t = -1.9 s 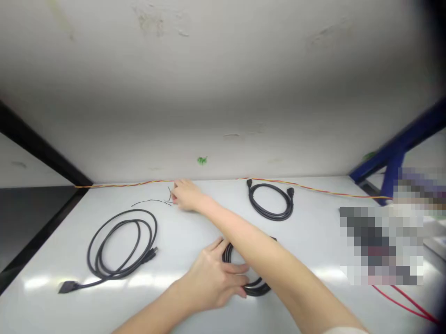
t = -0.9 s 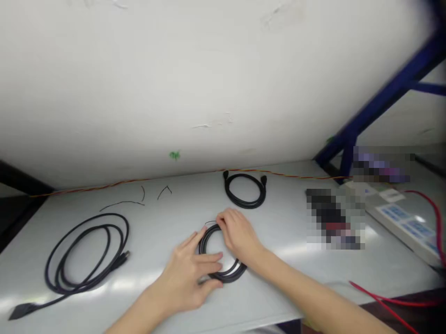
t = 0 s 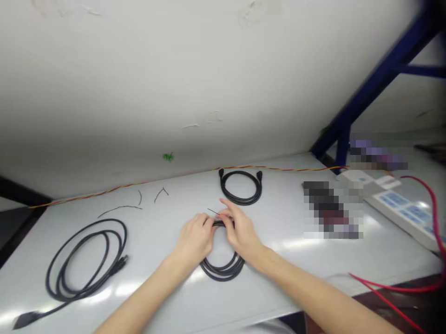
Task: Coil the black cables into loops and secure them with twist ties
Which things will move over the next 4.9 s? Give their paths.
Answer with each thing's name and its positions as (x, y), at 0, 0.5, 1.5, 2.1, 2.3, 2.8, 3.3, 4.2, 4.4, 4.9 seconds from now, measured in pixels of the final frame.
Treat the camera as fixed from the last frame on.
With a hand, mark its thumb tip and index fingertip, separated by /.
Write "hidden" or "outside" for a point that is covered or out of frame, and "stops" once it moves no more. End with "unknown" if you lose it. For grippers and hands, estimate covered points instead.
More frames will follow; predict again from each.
short black twist tie: (215, 212) (218, 214) (224, 228) (224, 226) stops
left hand: (213, 227)/(215, 224) (212, 227)/(215, 227) (214, 228)/(225, 223) (212, 228)/(222, 227) stops
right hand: (225, 216)/(218, 204) (229, 218)/(225, 223) (230, 233)/(225, 230) (221, 216)/(220, 220) (225, 214)/(224, 218) (229, 217)/(226, 221) (230, 220)/(228, 225) (228, 233)/(227, 237) (226, 239)/(224, 241) (229, 222)/(227, 225)

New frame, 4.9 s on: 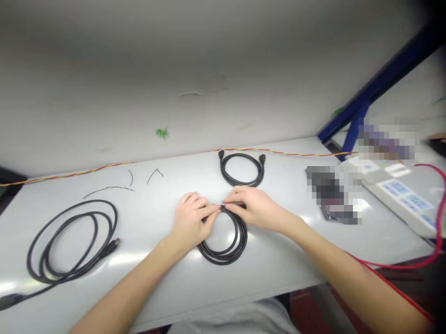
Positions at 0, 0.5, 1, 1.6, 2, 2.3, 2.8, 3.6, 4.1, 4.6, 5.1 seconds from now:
short black twist tie: (222, 207) (222, 208) (221, 208) (221, 209) (221, 208) (223, 208) (223, 209) (252, 183) (269, 168) stops
left hand: (219, 209)/(222, 210) (218, 210)/(222, 211) (217, 211)/(224, 209) (217, 212)/(225, 208) (215, 214)/(223, 212) (216, 211)/(222, 211) (213, 214)/(218, 213) (210, 213)/(214, 211) (210, 213)/(213, 211) (209, 213)/(213, 212) (207, 214)/(211, 214)
right hand: (228, 206)/(225, 209) (224, 210)/(221, 208) (224, 212)/(224, 212) (224, 209)/(230, 216) (224, 211)/(229, 216) (228, 210)/(222, 211) (228, 215)/(227, 215) (227, 202)/(226, 208) (298, 162)/(298, 154) (228, 178)/(222, 174) (165, 175)/(165, 176)

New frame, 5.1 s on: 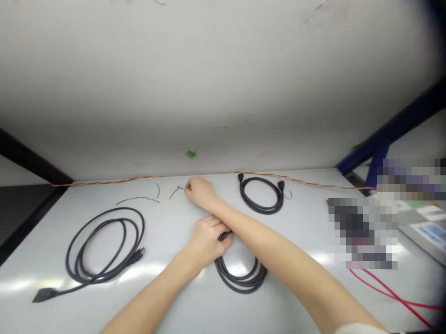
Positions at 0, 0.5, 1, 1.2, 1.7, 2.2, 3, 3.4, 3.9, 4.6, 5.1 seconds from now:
short black twist tie: (174, 192) (219, 200) (245, 211) (242, 220) (251, 227) (248, 234) (249, 238) (245, 235) (247, 237) hidden hidden
short black twist tie: (181, 188) (174, 196) stops
left hand: (228, 233)/(233, 234) (231, 232)/(231, 235) (233, 231)/(235, 232) (233, 231)/(241, 224) (237, 231)/(245, 228) (238, 233)/(248, 230) (237, 234)/(244, 235) (239, 236)/(245, 233) (239, 236)/(245, 234) (238, 234)/(243, 232) (237, 233)/(243, 230)
right hand: (190, 189)/(189, 191) (223, 196)/(219, 194) (253, 212)/(244, 199) (252, 218)/(242, 205) (258, 224)/(247, 205) (258, 230)/(243, 208) (259, 244)/(241, 220) (269, 232)/(264, 216) (253, 245)/(251, 236) (247, 239)/(247, 233) (249, 242)/(248, 229)

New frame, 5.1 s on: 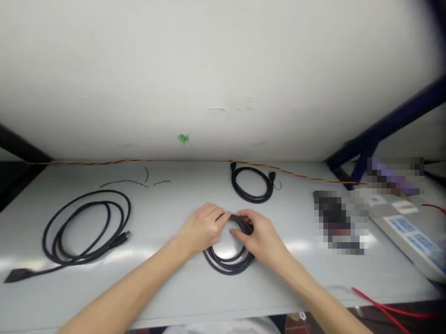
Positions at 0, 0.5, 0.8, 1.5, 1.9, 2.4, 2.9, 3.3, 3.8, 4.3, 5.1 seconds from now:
short black twist tie: hidden hidden hidden (235, 224) (243, 224) (226, 214) (216, 210) (217, 209) (220, 219) (223, 222) (224, 219)
left hand: (224, 220)/(230, 217) (224, 218)/(230, 217) (226, 221)/(231, 221) (229, 227)/(233, 223) (222, 230)/(224, 216) (213, 223)/(214, 225) (213, 223)/(219, 222) (214, 222)/(220, 224) (216, 223)/(224, 221) (220, 224)/(220, 224) (221, 225)/(227, 224)
right hand: (235, 229)/(235, 216) (241, 220)/(235, 215) (243, 221)/(239, 216) (248, 232)/(236, 228) (251, 234)/(235, 228) (230, 210)/(225, 206) (218, 209)/(215, 201) (220, 206)/(215, 187) (224, 213)/(213, 196) (223, 213)/(214, 201) (225, 213)/(215, 200)

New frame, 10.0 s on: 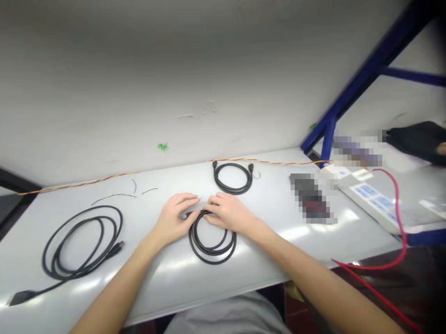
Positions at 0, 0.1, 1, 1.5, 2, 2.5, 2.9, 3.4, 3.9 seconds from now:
short black twist tie: (150, 190) (150, 190) (150, 190) (151, 195) (194, 206) (205, 204) (208, 200) (214, 208) (216, 217)
left hand: (198, 210)/(202, 200) (194, 207)/(199, 200) (118, 201)/(122, 201) (149, 196)/(150, 197) (184, 207)/(188, 210) (173, 203)/(187, 216) (170, 198)/(164, 177) (188, 211)/(191, 197) (209, 216)/(216, 207)
right hand: (206, 215)/(207, 212) (205, 217)/(205, 211) (231, 188)/(225, 186) (230, 191)/(223, 190) (214, 206)/(209, 204) (213, 207)/(212, 211) (216, 203)/(215, 208) (222, 208)/(225, 214) (224, 221)/(226, 225)

